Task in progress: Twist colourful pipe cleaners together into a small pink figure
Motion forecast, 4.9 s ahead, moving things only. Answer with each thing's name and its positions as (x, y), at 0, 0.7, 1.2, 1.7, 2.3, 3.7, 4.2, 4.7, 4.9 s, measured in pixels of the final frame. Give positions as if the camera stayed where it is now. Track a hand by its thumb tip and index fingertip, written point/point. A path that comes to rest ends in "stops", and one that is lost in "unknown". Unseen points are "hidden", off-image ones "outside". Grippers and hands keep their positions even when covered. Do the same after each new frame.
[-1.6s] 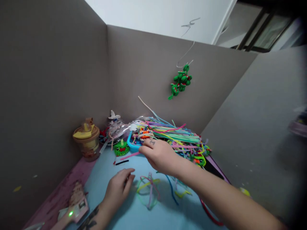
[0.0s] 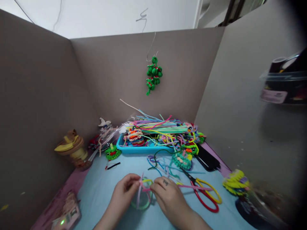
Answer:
yellow, green and lilac pipe cleaner ball frame: (142, 192) (144, 133) (149, 137) (147, 134) (148, 134) (147, 133) (151, 135) (150, 135) (153, 138)
pink pipe cleaner: (177, 186) (151, 133) (152, 134) (152, 135) (153, 138) stops
left hand: (142, 180)/(141, 180) (141, 133)/(143, 131) (146, 136)/(146, 130) (145, 135)/(145, 131) (148, 137)/(149, 132) (149, 137)/(148, 131) (151, 139)/(150, 134) (149, 137)/(147, 132) (151, 139)/(149, 134)
right hand: (156, 189)/(150, 190) (154, 135)/(150, 136) (154, 135)/(151, 135) (157, 134)/(153, 135) (155, 139)/(152, 139) (160, 136)/(156, 138) (157, 137)/(154, 139) (161, 136)/(158, 138) (159, 136)/(156, 138)

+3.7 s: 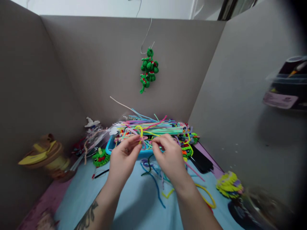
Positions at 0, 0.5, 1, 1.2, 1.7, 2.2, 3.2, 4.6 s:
yellow, green and lilac pipe cleaner ball frame: (141, 139) (144, 141) (144, 140) (147, 144) (145, 146) (144, 144) (142, 139) (145, 139)
pink pipe cleaner: (150, 141) (148, 142) (151, 140) (150, 143) (146, 144) (143, 145) (147, 146) (149, 148)
left hand: (143, 144)/(141, 136) (145, 146)/(144, 139) (143, 144)/(141, 137) (146, 146)/(143, 139) (145, 146)/(143, 139) (144, 146)/(140, 139) (143, 146)/(140, 140) (147, 150)/(139, 146)
right hand: (155, 142)/(150, 144) (152, 143)/(148, 146) (156, 141)/(153, 144) (155, 142)/(151, 144) (151, 146)/(146, 145) (148, 148)/(142, 148) (151, 146)/(148, 149) (153, 149)/(149, 151)

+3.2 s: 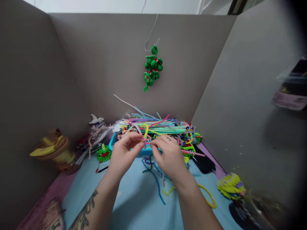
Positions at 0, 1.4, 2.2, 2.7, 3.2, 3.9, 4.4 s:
yellow, green and lilac pipe cleaner ball frame: (144, 137) (147, 137) (148, 142) stops
pink pipe cleaner: (149, 144) (150, 146) (149, 148) (182, 144) stops
left hand: (145, 143)/(142, 138) (148, 147)/(140, 143) (149, 151)/(145, 146) (151, 153)/(146, 145) (153, 151)/(147, 144) (150, 146)/(144, 143) (151, 145)/(144, 137)

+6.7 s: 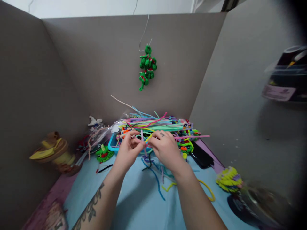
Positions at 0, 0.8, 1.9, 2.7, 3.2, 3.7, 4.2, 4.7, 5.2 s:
yellow, green and lilac pipe cleaner ball frame: (145, 142) (144, 138) (136, 137) (143, 135) (142, 134) (134, 131) (140, 134) (142, 136) (143, 136)
pink pipe cleaner: (177, 138) (174, 143) (152, 125) (159, 134) (159, 134) (143, 130) (142, 159) (143, 158) (153, 166)
left hand: (146, 142)/(140, 135) (145, 142)/(139, 133) (132, 138)/(127, 136) (137, 139)/(136, 140) (138, 138)/(135, 139) (128, 132)/(122, 132) (136, 135)/(132, 134) (141, 138)/(137, 138) (143, 140)/(139, 139)
right hand: (149, 143)/(149, 146) (147, 142)/(145, 146) (163, 130)/(162, 131) (148, 142)/(147, 142) (146, 141)/(149, 140) (134, 155)/(138, 153) (142, 147)/(141, 150) (148, 139)/(145, 140) (146, 140)/(143, 141)

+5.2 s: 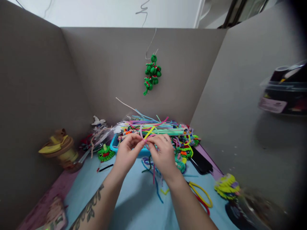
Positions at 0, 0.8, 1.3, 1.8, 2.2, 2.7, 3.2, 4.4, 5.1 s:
yellow, green and lilac pipe cleaner ball frame: (146, 137) (146, 138) (144, 137) (134, 134) (126, 134) (135, 141) (143, 146) (149, 138) (147, 137)
pink pipe cleaner: (154, 167) (152, 167) (141, 176) (147, 171) (140, 155) (115, 120) (139, 131) (154, 123) (153, 120)
left hand: (146, 141)/(142, 141) (146, 143)/(142, 143) (146, 144)/(140, 143) (128, 133)/(120, 131) (123, 132)/(116, 131) (135, 138)/(128, 136) (146, 144)/(139, 141) (149, 143)/(141, 144) (148, 143)/(139, 142)
right hand: (149, 141)/(145, 142) (151, 144)/(146, 141) (149, 142)/(145, 146) (150, 158)/(135, 156) (142, 158)/(136, 164) (145, 148)/(141, 134) (144, 143)/(143, 143) (152, 137)/(152, 143) (152, 138)/(151, 142)

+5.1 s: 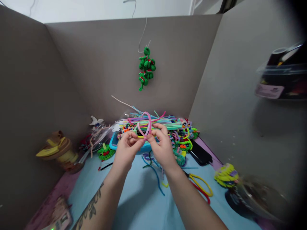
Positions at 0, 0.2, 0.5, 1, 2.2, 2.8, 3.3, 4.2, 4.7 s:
yellow, green and lilac pipe cleaner ball frame: (144, 133) (144, 133) (142, 133) (141, 130) (145, 136) (145, 138) (147, 145) (143, 143) (136, 137)
pink pipe cleaner: (149, 116) (147, 115) (147, 115) (151, 113) (150, 123) (152, 124) (154, 132) (151, 134) (149, 129)
left hand: (145, 139)/(136, 139) (144, 139)/(134, 139) (143, 139)/(134, 138) (147, 138)/(135, 140) (142, 138)/(135, 135) (144, 139)/(135, 136) (142, 143)/(132, 139) (137, 143)/(128, 138) (126, 139)/(116, 136)
right hand: (149, 134)/(148, 138) (148, 134)/(147, 137) (148, 134)/(147, 138) (149, 133)/(148, 137) (150, 134)/(148, 138) (157, 130)/(152, 129) (157, 133)/(153, 132) (157, 133)/(156, 126) (166, 128)/(164, 129)

